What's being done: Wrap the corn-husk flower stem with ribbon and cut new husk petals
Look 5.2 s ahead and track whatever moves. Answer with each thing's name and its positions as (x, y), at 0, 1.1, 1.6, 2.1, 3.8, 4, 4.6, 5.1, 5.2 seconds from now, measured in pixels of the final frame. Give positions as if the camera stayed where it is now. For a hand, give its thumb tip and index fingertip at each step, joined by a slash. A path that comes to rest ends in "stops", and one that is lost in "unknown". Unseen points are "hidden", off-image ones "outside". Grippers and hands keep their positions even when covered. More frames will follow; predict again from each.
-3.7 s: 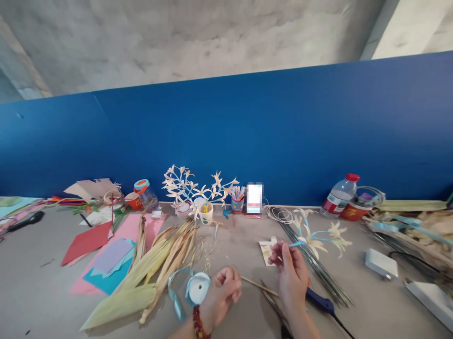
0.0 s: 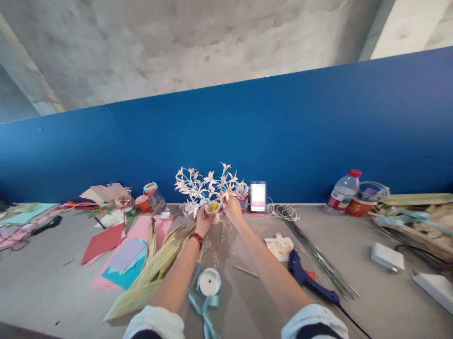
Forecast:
light blue ribbon spool: (209, 282) (209, 282) (209, 282) (209, 282) (209, 282) (209, 282) (209, 282) (210, 286) (214, 290)

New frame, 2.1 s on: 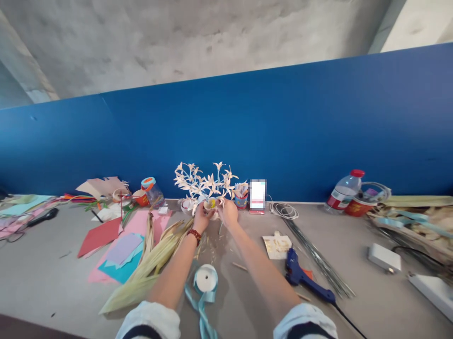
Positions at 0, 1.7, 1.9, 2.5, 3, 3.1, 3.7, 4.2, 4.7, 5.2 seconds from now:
light blue ribbon spool: (206, 279) (206, 279) (206, 279) (206, 279) (207, 281) (211, 285) (183, 262) (175, 284) (203, 284) (213, 285)
thin wooden stick: (242, 267) (242, 267) (242, 267) (242, 267) (242, 267) (242, 267) (242, 267) (242, 267) (255, 276) (256, 249)
right hand: (217, 201)/(217, 201) (233, 236)/(231, 227) (234, 238)/(232, 229) (252, 261)/(247, 253) (239, 316)/(232, 311) (238, 317)/(232, 311) outside/(210, 338) (205, 315)/(196, 279) (257, 272)/(254, 267) (259, 251)/(260, 251)

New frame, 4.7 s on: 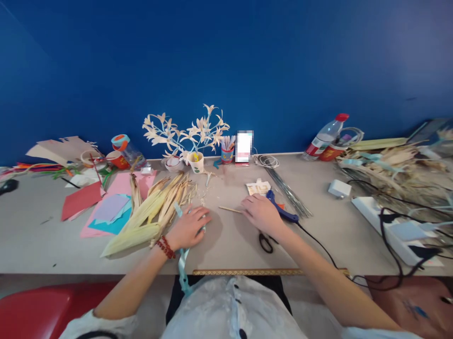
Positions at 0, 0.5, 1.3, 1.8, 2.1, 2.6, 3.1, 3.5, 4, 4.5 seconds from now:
thin wooden stick: (239, 212) (243, 192) (267, 194) (263, 190) (287, 178) (297, 183) (273, 191) (287, 182) (240, 187) (240, 187)
left hand: (206, 232)/(217, 221) (244, 262)/(250, 224) (254, 260)/(252, 221) (255, 202)/(258, 195) (253, 195)/(254, 201) (272, 202)/(272, 193) (268, 205)/(265, 211) (253, 232)/(243, 241) (251, 242)/(251, 245) (256, 208)/(259, 207)
right hand: (240, 211)/(238, 207) (243, 195)/(244, 195) (256, 184)/(256, 184) (252, 176)/(253, 179) (273, 170)/(273, 172) (286, 175)/(286, 177) (266, 178)/(266, 181) (276, 171)/(275, 172) (246, 180)/(245, 179) (285, 218)/(280, 207)

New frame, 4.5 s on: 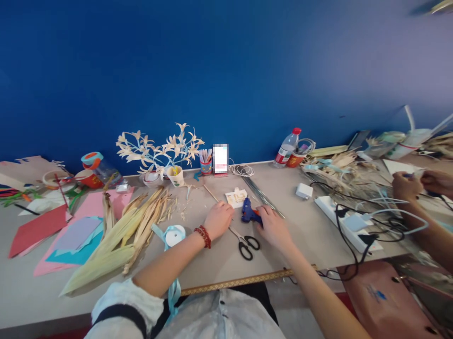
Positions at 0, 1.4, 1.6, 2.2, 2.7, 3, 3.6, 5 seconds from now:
left hand: (233, 215)/(236, 214) (233, 212)/(233, 209) (237, 215)/(236, 213) (240, 216)/(239, 212) (241, 219)/(240, 212) (239, 221)/(239, 215) (242, 222)/(239, 216) (201, 248)/(206, 228)
right hand: (260, 223)/(255, 212) (265, 226)/(259, 216) (268, 228)/(262, 219) (269, 227)/(262, 218) (267, 225)/(259, 217) (267, 225)/(258, 215) (263, 220)/(257, 211) (242, 234)/(232, 230)

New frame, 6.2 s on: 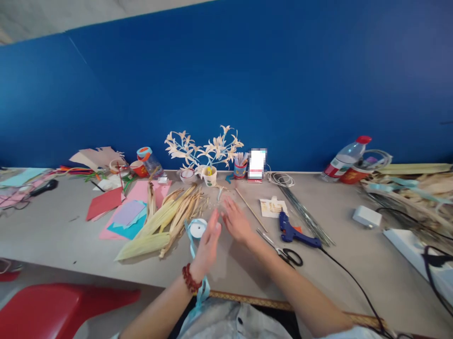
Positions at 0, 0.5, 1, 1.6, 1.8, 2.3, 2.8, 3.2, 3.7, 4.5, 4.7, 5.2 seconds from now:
tan dried corn husk: (178, 219) (178, 219) (178, 219) (178, 219) (176, 217) (184, 211) (193, 214) (195, 214) (192, 213) (194, 216) stops
left hand: (218, 224)/(220, 209) (247, 220)/(245, 200) (238, 232)/(244, 227) (190, 221)/(192, 219) (178, 229)/(176, 230) (177, 225)/(179, 226) (191, 226)/(195, 230) (187, 225)/(191, 216) (191, 227)/(191, 232) (196, 229)/(196, 230) stops
right hand: (221, 216)/(219, 200) (247, 198)/(238, 184) (263, 209)/(259, 203) (231, 237)/(227, 240) (231, 237)/(227, 240) (229, 239)/(225, 241) (188, 239)/(189, 232) (190, 235)/(187, 239) (191, 233)/(195, 241) (198, 232)/(200, 237) stops

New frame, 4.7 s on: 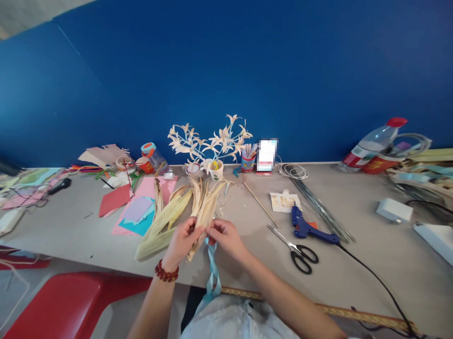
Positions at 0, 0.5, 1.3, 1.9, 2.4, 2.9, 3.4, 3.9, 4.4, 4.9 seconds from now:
thin wooden stick: (261, 205) (261, 205) (261, 205) (261, 205) (261, 205) (261, 205) (262, 194) (242, 229) (245, 235) (256, 230)
tan dried corn husk: (202, 212) (204, 213) (196, 210) (191, 203) (194, 203) stops
narrow corn husk strip: hidden hidden (221, 213) (253, 230) (272, 232) (253, 227) (244, 208) (267, 227) (258, 227) (271, 231)
left hand: (204, 226)/(205, 227) (205, 228)/(207, 226) (188, 225)/(186, 225) (195, 213)/(191, 206) (248, 241)/(249, 248) (239, 239)/(238, 247) (232, 231)/(232, 230) (246, 239)/(247, 241) (247, 244)/(246, 250) (242, 240)/(241, 245)
right hand: (207, 229)/(210, 236) (207, 231)/(210, 234) (221, 230)/(221, 234) (251, 227)/(252, 234) (252, 236)/(252, 241) (274, 217)/(267, 223) (268, 203)/(265, 200) (249, 239)/(250, 252) (252, 241)/(254, 260) (266, 244)/(259, 256)

